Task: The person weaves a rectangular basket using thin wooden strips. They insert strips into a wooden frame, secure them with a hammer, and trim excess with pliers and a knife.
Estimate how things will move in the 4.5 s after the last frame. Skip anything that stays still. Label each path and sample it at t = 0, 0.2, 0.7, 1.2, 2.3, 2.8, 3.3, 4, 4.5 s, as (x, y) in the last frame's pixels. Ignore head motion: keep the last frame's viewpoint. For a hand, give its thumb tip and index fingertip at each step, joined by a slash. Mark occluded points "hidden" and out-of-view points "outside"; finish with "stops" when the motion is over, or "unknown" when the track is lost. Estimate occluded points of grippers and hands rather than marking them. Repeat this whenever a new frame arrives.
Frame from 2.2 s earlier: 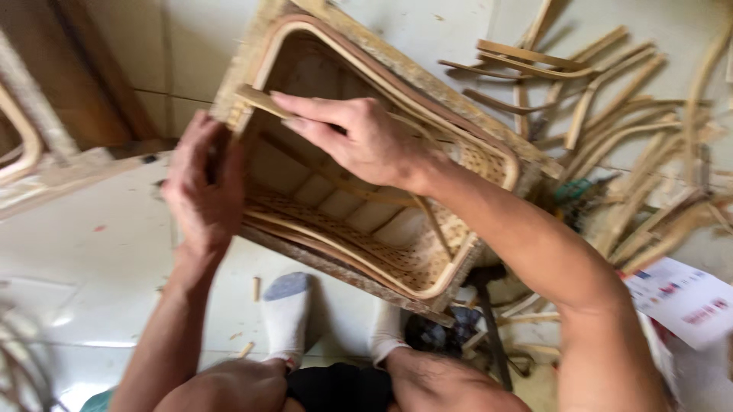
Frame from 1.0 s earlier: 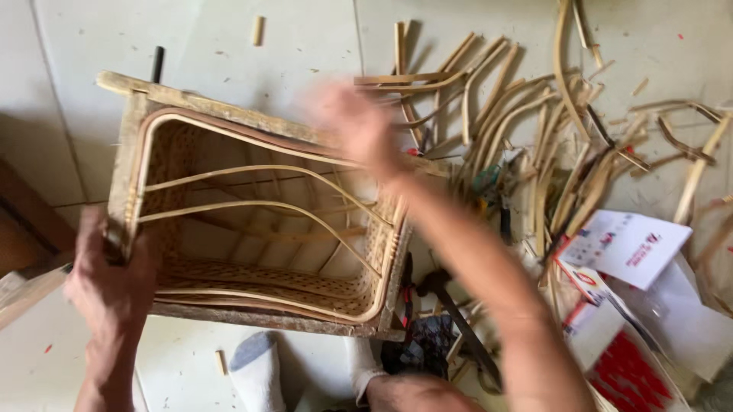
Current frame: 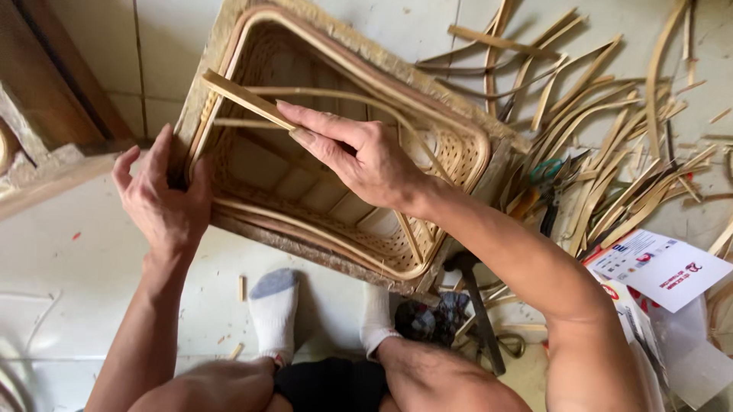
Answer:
woven basket in wooden frame: (338, 143) (339, 143) (347, 155) (348, 158) (325, 187) (320, 198) (324, 178) (342, 192) (342, 192)
wide curved wooden strip: (338, 143) (333, 156) (325, 180) (343, 188) (341, 207) stops
curved wooden strip: (504, 44) (504, 44) (504, 44) (504, 44) (475, 183) (462, 198) (466, 184) (439, 195) (446, 198)
left hand: (198, 164)/(171, 136) (198, 164)/(168, 134) (202, 165)/(195, 134) (204, 167)/(209, 148) (338, 292)/(341, 241) (365, 285)/(368, 248) (358, 277)/(368, 244) (394, 119)/(379, 53) (387, 103)/(354, 69)
right hand: (305, 137)/(283, 114) (302, 154)/(284, 125) (284, 175)/(264, 156) (281, 181)/(265, 165) (487, 133)/(497, 94) (471, 140)/(470, 108) (461, 135)/(459, 105) (417, 136)/(417, 107) (414, 135)/(411, 109)

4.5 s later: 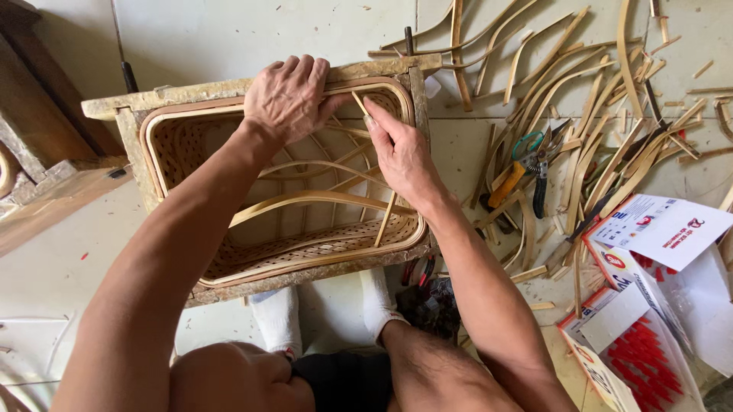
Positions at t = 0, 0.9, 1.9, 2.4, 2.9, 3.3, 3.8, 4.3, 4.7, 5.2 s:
curved wooden strip: (392, 172) (400, 150) stops
pale curved wooden strip: hidden (458, 59) (376, 154) (363, 182) (389, 128) stops
curved wooden strip: (457, 51) (457, 51) (457, 51) (457, 51) (457, 51) (465, 60) (563, 122) (341, 175) (333, 163) (342, 181)
left hand: (347, 98)/(313, 70) (322, 126)/(275, 91) (339, 247)/(341, 190) (311, 123)/(327, 83) (301, 125)/(283, 75) (298, 115)/(253, 92) (299, 195)/(289, 156) (301, 295)/(297, 261) (296, 285)/(296, 244) (286, 126)/(308, 93)
right hand: (373, 124)/(368, 101) (458, 66)/(458, 75) (372, 138)/(368, 110) (349, 137)/(346, 114) (442, 78)/(431, 69) (470, 89)/(466, 88) (579, 146)/(571, 131) (337, 148)/(338, 108) (323, 129)/(317, 98) (315, 138)/(315, 117)

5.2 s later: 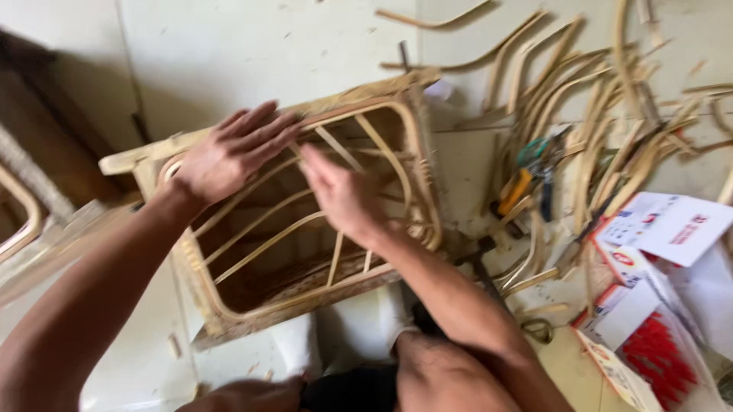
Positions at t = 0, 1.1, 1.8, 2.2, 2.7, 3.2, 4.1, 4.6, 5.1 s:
curved wooden strip: (338, 212) (339, 182) stops
dark curved wooden strip: (438, 25) (336, 171) (314, 203) (323, 200) (276, 230) stops
bent wooden strip: (502, 55) (502, 55) (502, 55) (502, 55) (497, 75) (263, 188) (275, 210) (250, 227) (250, 227)
dark hammer: (487, 280) (487, 280) (487, 280) (487, 280) (487, 280) (487, 280) (487, 280) (482, 292) (478, 299)
left hand: (279, 159)/(298, 126) (288, 308)/(283, 273) (236, 155)/(256, 120) (236, 150)/(269, 126) (273, 331)/(263, 291) (264, 316)/(253, 287) (208, 147)/(228, 127) (204, 251)/(203, 221) (256, 330)/(276, 302)
right hand: (309, 170)/(307, 148) (363, 127)/(355, 126) (293, 176)/(286, 150) (285, 177)/(278, 147) (487, 73)/(480, 57) (257, 163)/(246, 126) (242, 172)/(239, 149) (459, 214)/(454, 203) (469, 298)/(474, 290)

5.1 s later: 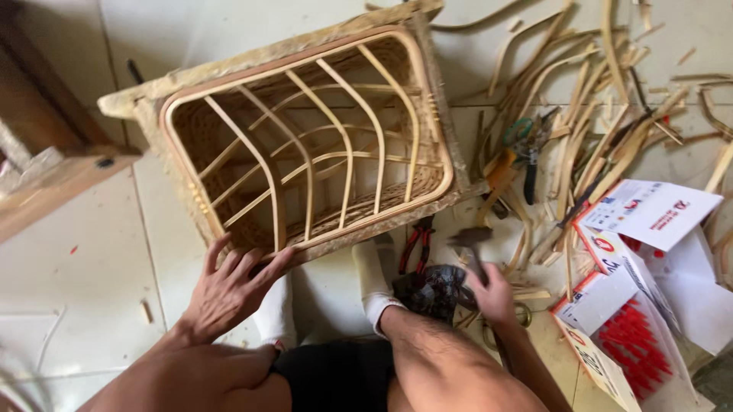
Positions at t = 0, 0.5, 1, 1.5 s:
dark hammer: (481, 275) (385, 266) (444, 254) (477, 246)
right hand: (472, 272)/(478, 266) (390, 286)/(382, 250) (446, 260)/(447, 238) (476, 262)/(476, 247)

